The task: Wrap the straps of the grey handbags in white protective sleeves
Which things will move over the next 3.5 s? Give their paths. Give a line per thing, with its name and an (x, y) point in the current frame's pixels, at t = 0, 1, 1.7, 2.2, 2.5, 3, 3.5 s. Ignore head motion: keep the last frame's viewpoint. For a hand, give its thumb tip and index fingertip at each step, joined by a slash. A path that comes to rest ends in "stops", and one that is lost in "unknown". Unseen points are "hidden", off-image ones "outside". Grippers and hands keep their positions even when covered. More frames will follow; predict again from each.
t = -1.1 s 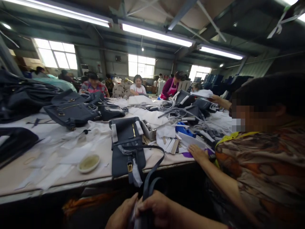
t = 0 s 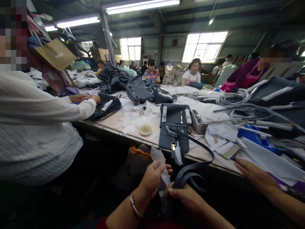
white protective sleeve: (162, 173) (156, 185) (161, 184) (164, 184) stops
grey handbag strap: (187, 173) (201, 167) (195, 166) (191, 168) (191, 168) (190, 170) (189, 170)
left hand: (167, 164)/(166, 160) (160, 157)/(159, 168) (166, 168)/(166, 179) (170, 170)/(168, 187) (174, 179)/(169, 179) (172, 172)/(171, 178) (172, 174)/(172, 175)
right hand: (169, 190)/(167, 198) (185, 167)/(179, 168) (183, 164)/(179, 169) (173, 170)/(171, 174) (174, 169)/(175, 174) (173, 171)/(174, 179) (171, 174)/(172, 181)

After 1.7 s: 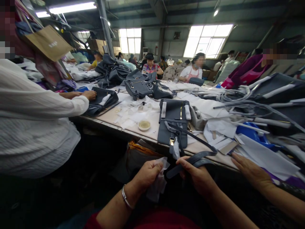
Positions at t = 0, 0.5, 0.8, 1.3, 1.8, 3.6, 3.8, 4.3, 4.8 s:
grey handbag strap: (193, 161) (189, 163) (189, 163) (187, 164) (186, 164) (190, 161) (190, 157) (192, 156) (188, 165)
left hand: (164, 162)/(164, 173) (168, 164)/(166, 181) (172, 174)/(166, 173) (170, 167)/(168, 172) (169, 168)/(170, 169) (168, 169)/(167, 172) (168, 167)/(167, 174) (166, 162)/(169, 167) (171, 163)/(170, 170)
right hand: (181, 159)/(177, 164) (171, 165)/(169, 169) (172, 163)/(172, 168) (170, 166)/(171, 173) (168, 168)/(169, 175) unknown

